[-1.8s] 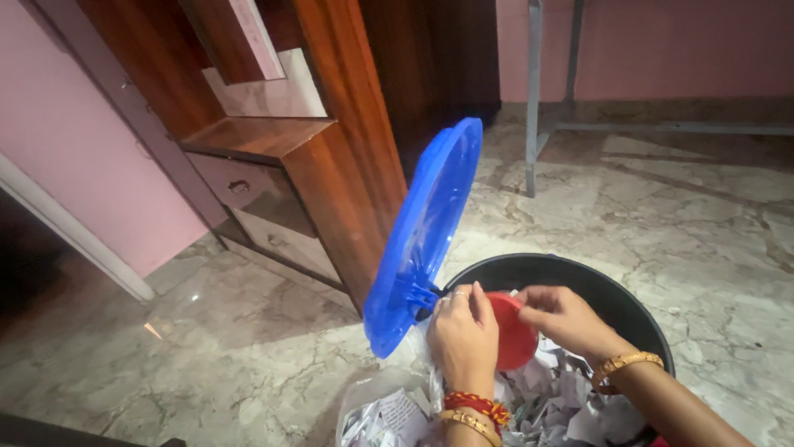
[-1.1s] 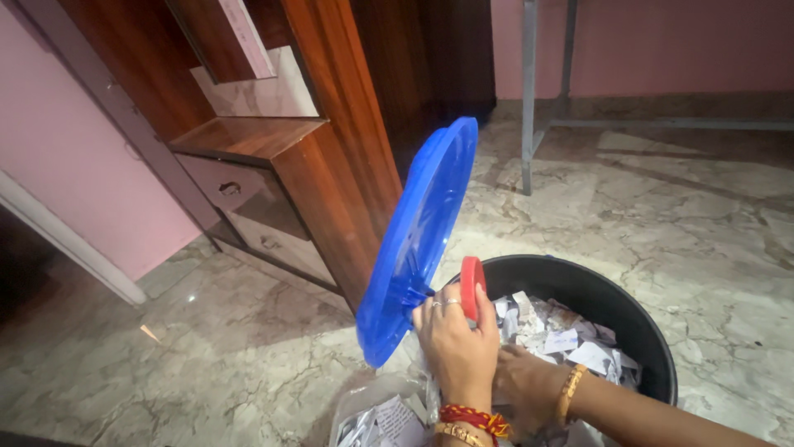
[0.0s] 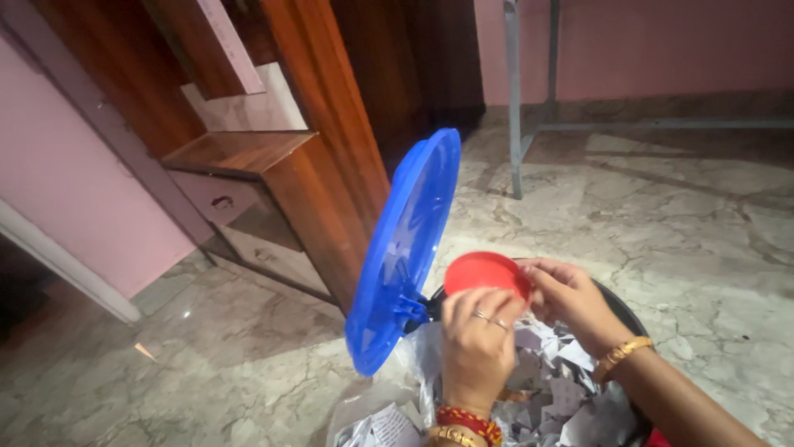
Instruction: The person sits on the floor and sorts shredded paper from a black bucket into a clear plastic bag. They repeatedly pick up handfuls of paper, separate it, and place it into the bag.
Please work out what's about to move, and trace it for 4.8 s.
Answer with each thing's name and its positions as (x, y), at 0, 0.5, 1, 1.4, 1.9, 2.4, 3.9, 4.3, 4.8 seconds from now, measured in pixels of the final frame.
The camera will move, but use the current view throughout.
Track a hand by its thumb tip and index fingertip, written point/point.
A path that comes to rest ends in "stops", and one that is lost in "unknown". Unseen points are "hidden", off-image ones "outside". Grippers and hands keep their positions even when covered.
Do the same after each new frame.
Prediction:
small red plastic lid: (485, 282) (659, 268) (676, 367) stops
handful of paper scraps with a tan piece: hidden hidden hidden hidden hidden (506, 287) (459, 301) (462, 306) (480, 316)
left hand: (511, 316)/(519, 299) (526, 316)/(523, 298) (516, 310)/(512, 299) (505, 304)/(504, 297) (479, 298)/(477, 294) (464, 296)/(459, 282) (450, 315)/(456, 299) (457, 320)/(456, 307) (467, 300)/(470, 306)
right hand: (528, 267)/(510, 270) (689, 259)/(680, 265) (702, 370)/(713, 373) (665, 245)/(656, 236) (494, 367)/(498, 335) (523, 301)/(527, 294) (522, 376)/(518, 356) (524, 313)/(531, 293) (502, 340)/(493, 309)

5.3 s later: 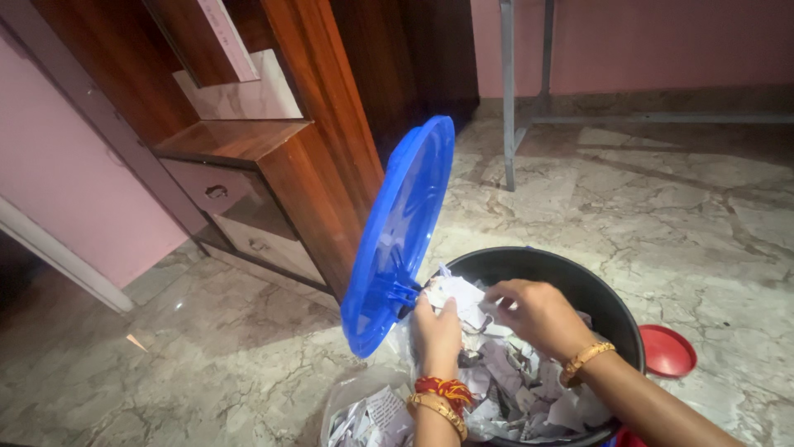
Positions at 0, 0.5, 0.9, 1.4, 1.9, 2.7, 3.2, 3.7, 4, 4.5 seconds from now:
handful of paper scraps with a tan piece: (455, 299) (473, 296) (463, 297) (456, 289) (457, 288) (445, 282) (442, 280) stops
left hand: (452, 298)/(438, 288) (479, 296)/(474, 283) (456, 297)/(447, 283) (443, 292)/(435, 278) (446, 291)/(429, 274) (439, 290)/(424, 265) (437, 286)/(422, 261) stops
right hand: (495, 311)/(491, 298) (496, 297)/(497, 291) (483, 318)/(489, 281) (465, 365)/(492, 343) (488, 328)/(476, 326) (478, 347)/(479, 309) (492, 396)/(464, 356) (470, 373)/(461, 327) (472, 370)/(471, 353) (499, 391)/(478, 370)

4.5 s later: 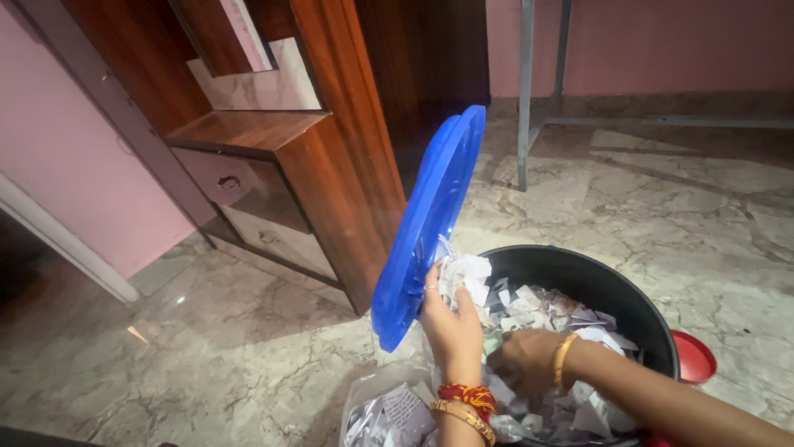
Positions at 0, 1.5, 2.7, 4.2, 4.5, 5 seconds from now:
handful of paper scraps with a tan piece: (463, 278) (489, 307) (480, 292) (480, 310) (387, 401) (376, 413)
left hand: (460, 289)/(441, 263) (477, 309)/(463, 290) (479, 296)/(472, 282) (393, 424)/(388, 410) outside/(347, 414) outside/(326, 423)
right hand: (522, 394)/(498, 372) (519, 326)/(520, 318) (500, 318)/(506, 306) (521, 339)/(481, 307) outside/(367, 420) outside/(384, 438)

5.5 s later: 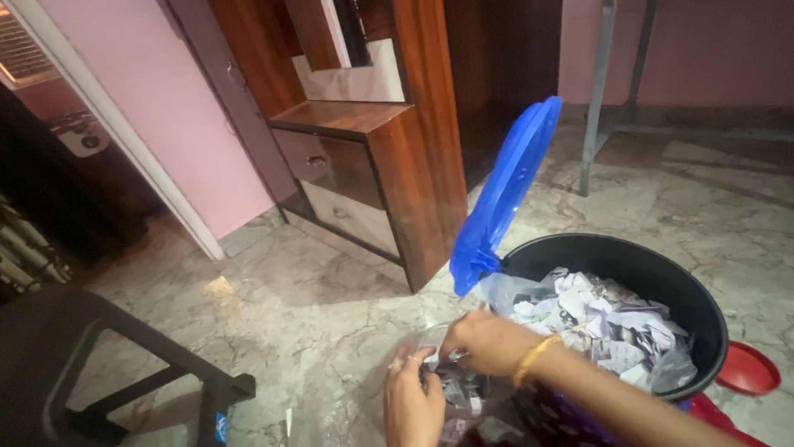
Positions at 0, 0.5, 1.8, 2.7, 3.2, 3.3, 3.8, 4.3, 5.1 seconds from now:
handful of white and pale green paper scraps: hidden hidden (592, 264) (573, 279) (566, 281) (569, 283) (562, 271) (557, 260) (569, 278)
left hand: (430, 374)/(428, 347) (550, 322)/(548, 316) (568, 254)/(560, 246) (565, 284)/(554, 277) (575, 282)/(570, 278) (569, 282)/(562, 275) (551, 272)/(541, 256) (544, 262)/(532, 249) (549, 283)/(542, 273)
right hand: (464, 366)/(443, 360) (608, 259)/(591, 251) (587, 286)/(582, 276) (605, 295)/(594, 276) (593, 304)/(585, 284) (605, 299)/(595, 278) (580, 354)/(591, 329) (583, 314)/(576, 296) (611, 301)/(612, 285)

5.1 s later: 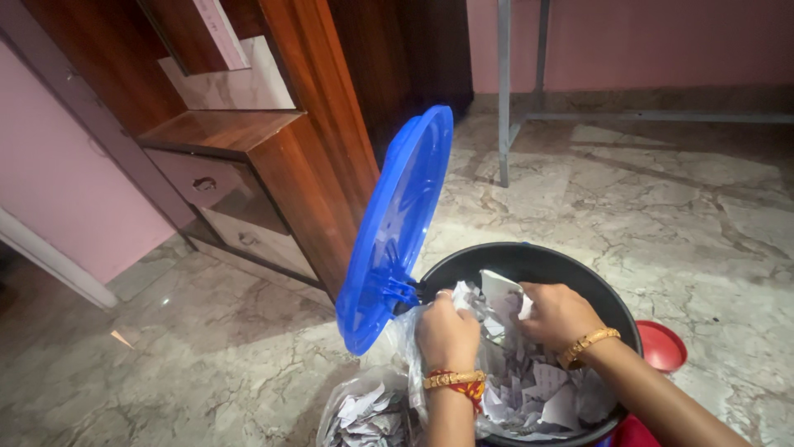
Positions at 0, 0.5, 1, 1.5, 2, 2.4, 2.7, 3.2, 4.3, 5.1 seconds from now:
handful of white and pale green paper scraps: (478, 299) (475, 299) (485, 313) (490, 311) (487, 308) (496, 307) (508, 308) (472, 285) (472, 282) (348, 434)
left hand: (458, 308)/(452, 296) (478, 300)/(477, 309) (478, 315)/(473, 307) (483, 299)/(489, 299) (481, 304)/(472, 286) (495, 301)/(490, 284) (498, 302)/(498, 286) (463, 288)/(453, 275) (467, 286)/(454, 269) (324, 444)/(324, 419)
right hand: (520, 320)/(521, 300) (500, 334)/(498, 325) (502, 312)/(503, 282) (497, 299)/(502, 283) (510, 284)/(504, 251) (521, 283)/(513, 280) (523, 290)/(517, 293) (478, 377)/(485, 344) (482, 291)/(477, 274) (376, 429)/(364, 403)

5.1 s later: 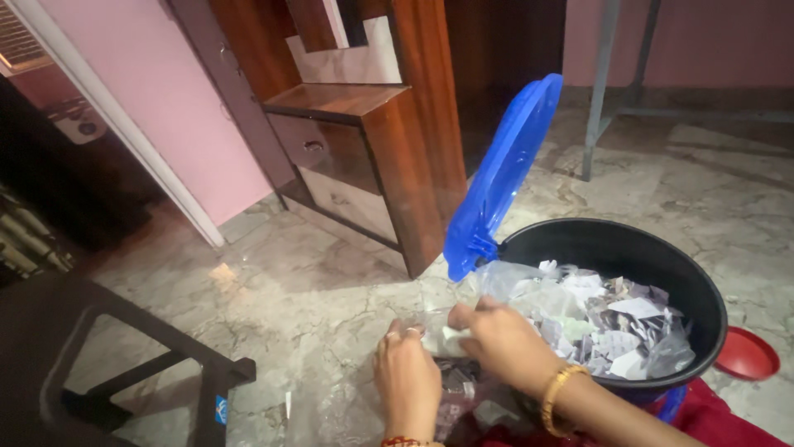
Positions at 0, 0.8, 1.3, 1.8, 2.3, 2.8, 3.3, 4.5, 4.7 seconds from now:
handful of white and pale green paper scraps: (447, 335) (434, 350) (442, 354) (450, 358) (450, 358) (450, 358) (450, 358) hidden hidden
large folded white paper: hidden hidden hidden (568, 279) (601, 265) (602, 250) (576, 230) (599, 254) (505, 291)
left hand: (419, 346)/(419, 329) (425, 329)/(421, 327) (476, 290)/(465, 281) (556, 254)/(540, 237) (550, 263)/(530, 235) (617, 301)/(549, 219) (549, 274)/(530, 217) (457, 323)/(428, 311) (430, 350)/(386, 321)
right hand: (465, 343)/(456, 321) (443, 352)/(431, 338) (554, 293)/(565, 274) (591, 265)/(596, 258) (651, 232)/(654, 229) (646, 232)/(646, 229) (642, 220)/(629, 231) (614, 283)/(611, 250) (522, 321)/(515, 283)

